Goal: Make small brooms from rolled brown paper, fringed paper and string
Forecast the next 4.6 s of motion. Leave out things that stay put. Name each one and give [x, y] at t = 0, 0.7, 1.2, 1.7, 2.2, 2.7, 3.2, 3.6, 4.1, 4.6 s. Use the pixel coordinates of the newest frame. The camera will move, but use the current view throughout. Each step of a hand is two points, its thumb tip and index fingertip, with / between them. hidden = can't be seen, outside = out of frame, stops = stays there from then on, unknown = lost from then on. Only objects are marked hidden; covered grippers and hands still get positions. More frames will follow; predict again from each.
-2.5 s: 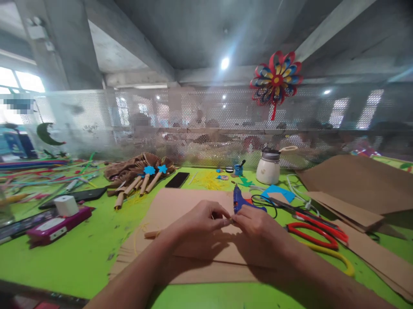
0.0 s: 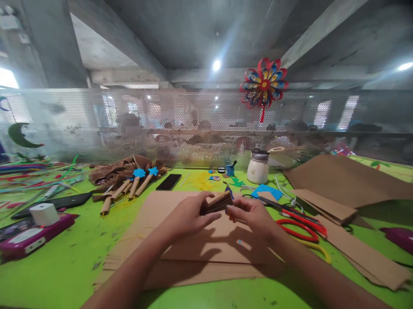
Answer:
small brown paper broom with yellow string: [196, 214] [208, 212] [212, 211] [208, 209] [207, 206] [209, 212] [201, 210] [205, 197] [207, 200] [214, 198]
left hand: [219, 215]/[217, 199] [215, 212]/[211, 219] [214, 211]/[214, 219] [214, 207]/[212, 218] [214, 206]/[210, 217] [212, 212]/[213, 219] [207, 196]/[209, 199] [209, 192]/[208, 191] [209, 190]/[211, 188] [213, 200]/[221, 191]
right hand: [228, 208]/[229, 213] [254, 183]/[239, 198] [241, 193]/[234, 204] [243, 192]/[242, 199] [247, 192]/[243, 198] [243, 193]/[244, 201] [228, 210]/[229, 217] [219, 223]/[211, 210] [212, 241]/[206, 235] [220, 229]/[210, 231]

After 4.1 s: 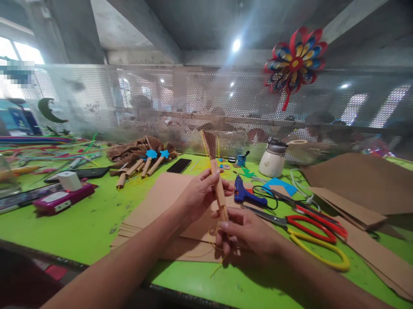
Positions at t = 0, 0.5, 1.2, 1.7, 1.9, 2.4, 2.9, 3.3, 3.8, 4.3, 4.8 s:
small brown paper broom with yellow string: [218, 185] [226, 182] [212, 168] [205, 179] [202, 178] [201, 185] [200, 185] [199, 186] [198, 185] [197, 184] [202, 182]
left hand: [221, 174]/[223, 173] [225, 184]/[234, 176] [216, 176]/[215, 174] [211, 177]/[207, 177] [207, 180]/[203, 181] [204, 191]/[201, 196] unknown
right hand: [221, 224]/[214, 218] [230, 214]/[219, 215] [222, 219]/[213, 231] [231, 271]/[216, 263] [227, 251]/[217, 246] [223, 252]/[215, 250] [225, 242]/[218, 243] [231, 232]/[226, 238] [228, 221]/[226, 230] stops

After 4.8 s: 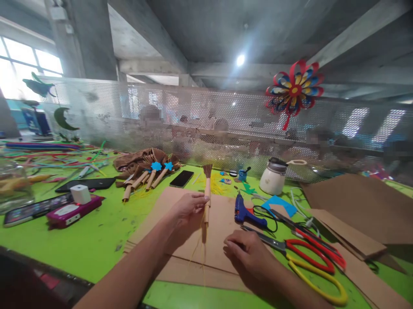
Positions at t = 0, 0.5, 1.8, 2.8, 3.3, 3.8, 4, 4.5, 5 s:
small brown paper broom with yellow string: [206, 202] [219, 202] [221, 202] [234, 212] [245, 216] [223, 204] [218, 203] [214, 202] [213, 201]
left hand: [212, 200]/[211, 200] [224, 209]/[223, 207] [226, 205]/[222, 207] [237, 221]/[238, 220] [244, 233]/[247, 230] [230, 210]/[228, 209] [224, 207]/[220, 207] [218, 207]/[216, 205] [217, 206]/[214, 205]
right hand: [229, 245]/[227, 255] [231, 235]/[229, 242] [229, 235]/[228, 247] [249, 212]/[242, 214] [250, 210]/[245, 217] [244, 216]/[248, 222] [245, 217]/[248, 224] [251, 219]/[246, 218] [246, 215]/[248, 229]

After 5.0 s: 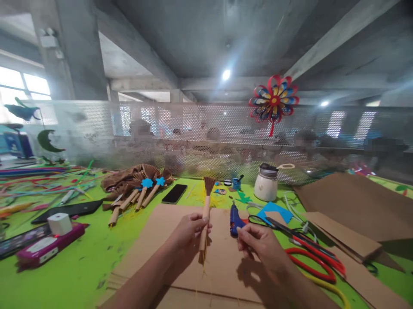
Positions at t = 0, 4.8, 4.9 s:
large brown paper sheet: [358, 203] outside outside
right hand: [238, 230]/[243, 245] [401, 149]/[412, 126] [406, 160]/[406, 132]

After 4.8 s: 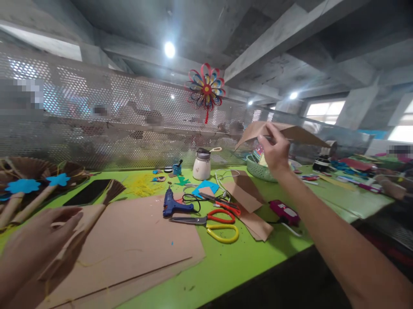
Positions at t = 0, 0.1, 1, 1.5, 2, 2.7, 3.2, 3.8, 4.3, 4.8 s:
large brown paper sheet: [284, 135] [271, 138] [216, 242] [160, 275] [145, 286] [149, 277] [158, 280] [151, 283] [154, 254] [159, 249]
right hand: [260, 136]/[265, 123] [255, 142]/[257, 124] [262, 194]/[247, 190] [221, 258]/[217, 245] outside outside outside outside [236, 291]/[229, 287] [224, 262]/[225, 261]

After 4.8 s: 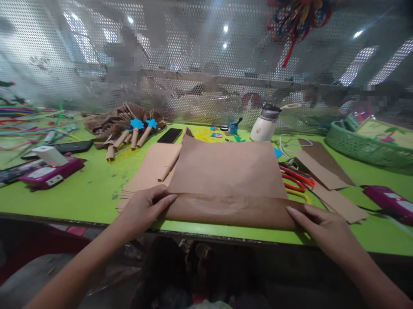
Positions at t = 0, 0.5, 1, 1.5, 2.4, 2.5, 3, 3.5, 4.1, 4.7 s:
large brown paper sheet: [227, 182] [228, 179] [226, 179] [227, 195] [244, 185] [245, 173] [247, 175] [244, 187] [236, 187] [237, 181]
left hand: [175, 196]/[171, 205] [176, 191]/[172, 198] [175, 203]/[176, 199] [161, 228]/[175, 223] [147, 176]/[161, 171] [156, 155]/[165, 153] [200, 214]/[211, 181] [213, 233]/[228, 219] [207, 229]/[220, 221] [172, 215]/[186, 214]
right hand: [289, 213]/[287, 213] [291, 209]/[292, 216] [295, 212]/[294, 217] [318, 190]/[304, 193] [319, 165]/[322, 167] [326, 177]/[328, 179] [295, 213]/[297, 211] [310, 238]/[310, 255] [286, 248]/[269, 226] [312, 232]/[297, 227]

